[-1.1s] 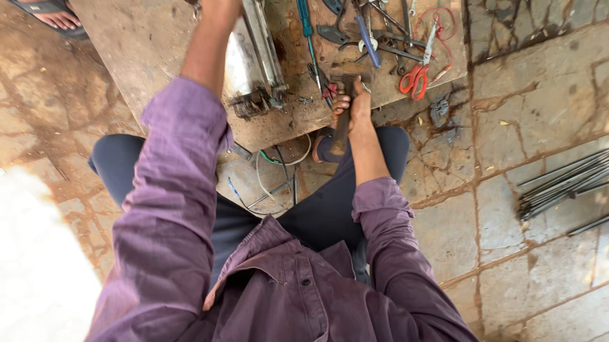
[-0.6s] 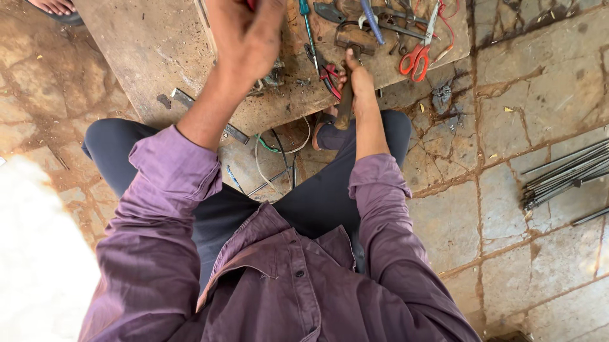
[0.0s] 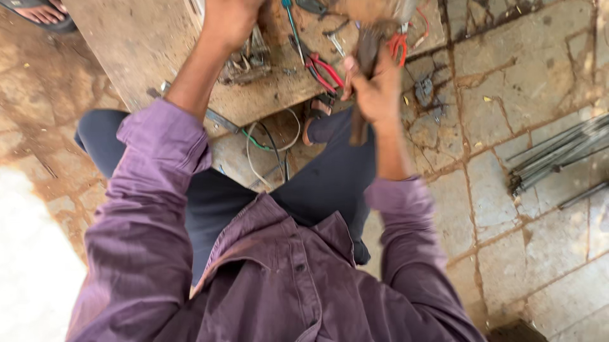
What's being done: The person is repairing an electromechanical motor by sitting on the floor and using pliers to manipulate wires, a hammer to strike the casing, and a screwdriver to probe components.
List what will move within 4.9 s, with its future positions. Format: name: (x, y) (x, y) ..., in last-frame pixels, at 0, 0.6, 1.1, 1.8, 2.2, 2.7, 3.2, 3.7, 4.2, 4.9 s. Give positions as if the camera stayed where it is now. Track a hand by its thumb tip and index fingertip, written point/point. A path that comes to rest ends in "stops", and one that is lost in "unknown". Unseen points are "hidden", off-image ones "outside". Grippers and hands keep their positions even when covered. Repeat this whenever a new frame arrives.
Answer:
wooden-handled hammer: (366, 71) (381, 120) (359, 99) (346, 87) (339, 90) (335, 87) (330, 83) (324, 79) (336, 86) (316, 85)
red-handled screwdriver: (216, 11) (191, 27) (191, 43) (156, 63) (183, 67) (208, 29) (196, 38) (164, 72) (145, 113) (185, 102)
left hand: outside/(265, 6) (211, 7)/(204, 32) (207, 20)/(206, 51) (138, 38)/(145, 57) (181, 38)/(194, 59) (226, 8)/(221, 36) (212, 21)/(214, 39) (104, 53)/(127, 77) (141, 106)/(151, 123) (203, 85)/(197, 108)
right hand: (345, 59)/(352, 51) (284, 52)/(291, 37) (218, 63)/(228, 54) (358, 69)/(341, 76) (346, 82)/(338, 81) (282, 83)/(300, 58) (204, 73)/(204, 48) (319, 62)/(316, 74) (344, 68)/(327, 80) (254, 97)/(248, 57)

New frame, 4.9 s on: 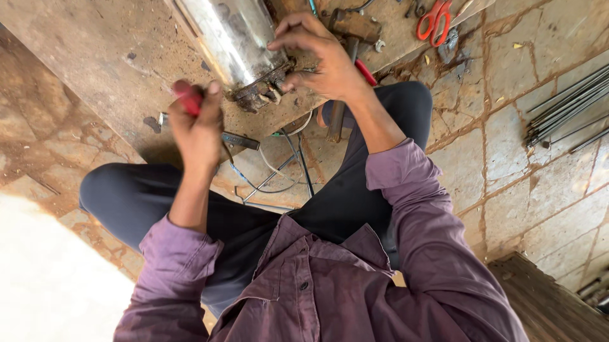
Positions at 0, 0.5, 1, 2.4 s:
red-handled screwdriver: (198, 109) (211, 97) (221, 130) (370, 17)
silver cylindrical motor: (236, 46) (248, 49) (243, 72) (243, 72)
left hand: (216, 86)/(212, 114) (230, 74)/(226, 102) (198, 99)/(218, 129) (206, 306)/(206, 303)
right hand: (280, 94)/(270, 45) (273, 69)/(285, 21) (271, 153)/(267, 145) (364, 28)/(352, 35)

